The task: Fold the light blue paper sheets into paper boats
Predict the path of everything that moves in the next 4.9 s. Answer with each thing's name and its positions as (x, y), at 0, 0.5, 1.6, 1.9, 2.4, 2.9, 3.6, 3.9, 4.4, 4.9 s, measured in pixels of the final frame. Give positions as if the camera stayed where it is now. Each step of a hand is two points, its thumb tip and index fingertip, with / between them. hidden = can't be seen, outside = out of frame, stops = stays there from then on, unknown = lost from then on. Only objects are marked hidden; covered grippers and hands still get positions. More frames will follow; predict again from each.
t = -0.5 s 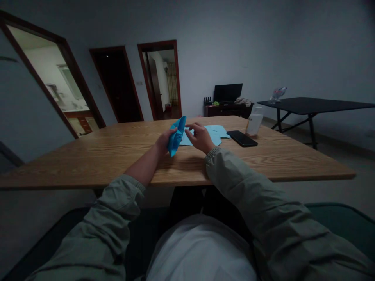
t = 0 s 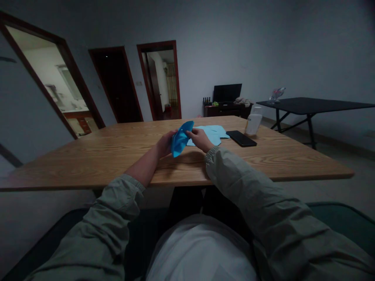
blue paper boat: (181, 138) (192, 131) (177, 140) (178, 143) (178, 144) (181, 146) (179, 134) (182, 131) (181, 134) (179, 134)
left hand: (178, 130)/(184, 133) (182, 142)/(179, 127) (168, 137)/(166, 135) (170, 141)/(168, 138) (168, 142)/(168, 140) (177, 143)/(177, 142) (167, 125)/(171, 133) (173, 124)/(178, 131) (179, 127)/(182, 130) (173, 123)/(181, 128)
right hand: (186, 131)/(187, 136) (197, 131)/(197, 136) (185, 141)/(186, 145) (183, 144)/(187, 149) (186, 147)/(186, 149) (189, 154)/(184, 153) (189, 137)/(186, 135) (189, 134)/(186, 132) (183, 138)/(184, 132) (182, 141)/(181, 128)

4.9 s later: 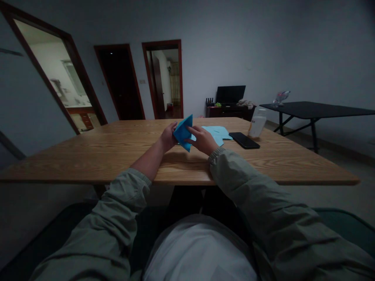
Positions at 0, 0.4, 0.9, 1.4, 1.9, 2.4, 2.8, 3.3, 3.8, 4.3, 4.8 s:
left hand: (178, 122)/(185, 127) (178, 120)/(184, 128) (175, 122)/(182, 129) (177, 121)/(186, 124) (175, 121)/(188, 124) (182, 125)/(186, 129) (182, 126)/(186, 128) (183, 128)/(188, 129) (182, 126)/(187, 129) (182, 126)/(188, 129) (185, 128)/(189, 126)
right hand: (186, 140)/(185, 128) (186, 140)/(186, 129) (184, 141)/(185, 134) (183, 140)/(184, 129) (183, 137)/(184, 132) (182, 138)/(183, 132) (183, 138)/(182, 131) (182, 139)/(182, 136) (181, 141)/(184, 130) stops

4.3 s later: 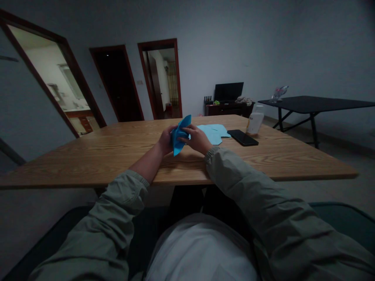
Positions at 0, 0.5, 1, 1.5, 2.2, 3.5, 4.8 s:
blue paper boat: (181, 135) (181, 134) (181, 134) (180, 134) (179, 133) (159, 134) (152, 139)
light blue creased paper sheet: (209, 134) (209, 134) (209, 134) (209, 134) (209, 134) (209, 134) (194, 140)
right hand: (179, 139)/(181, 130) (182, 137)/(181, 130) (183, 136)/(181, 132) (180, 137)/(182, 129) (195, 133)/(193, 132) (199, 141)/(196, 138) (216, 128)/(218, 128)

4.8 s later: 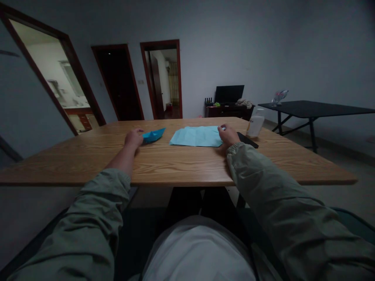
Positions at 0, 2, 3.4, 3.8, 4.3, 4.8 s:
light blue creased paper sheet: (197, 137) (191, 142) (188, 144) (189, 147) (189, 146) (188, 135)
left hand: (142, 136)/(144, 132) (181, 148)/(180, 144) (179, 144)/(183, 135) (188, 151)/(190, 143) (188, 156)/(187, 144) (182, 140)/(185, 139)
right hand: (218, 127)/(220, 128) (200, 135)/(201, 135) (191, 156)/(188, 145) (189, 158)/(186, 145) (193, 153)/(190, 144) (203, 124)/(200, 126)

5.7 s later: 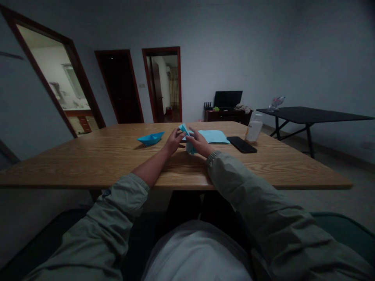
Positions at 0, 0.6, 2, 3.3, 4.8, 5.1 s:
light blue creased paper sheet: (187, 137) (185, 136) (186, 150) (195, 157) (193, 150) (195, 150)

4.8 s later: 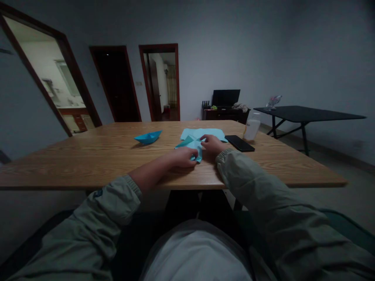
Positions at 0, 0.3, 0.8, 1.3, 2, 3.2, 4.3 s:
light blue creased paper sheet: (192, 148) (193, 147) (191, 148) (186, 149) (187, 149) (187, 148) (183, 149)
left hand: (196, 163)/(197, 159) (178, 155)/(182, 155) (183, 162)/(185, 153) (169, 157)/(178, 152) (173, 149)/(173, 150) (171, 149)/(173, 145) (172, 147)/(170, 144)
right hand: (202, 143)/(200, 141) (203, 141)/(200, 138) (198, 150)/(194, 136) (193, 158)/(189, 150) (198, 152)/(195, 150) (203, 148)/(199, 144) (195, 150)/(190, 147)

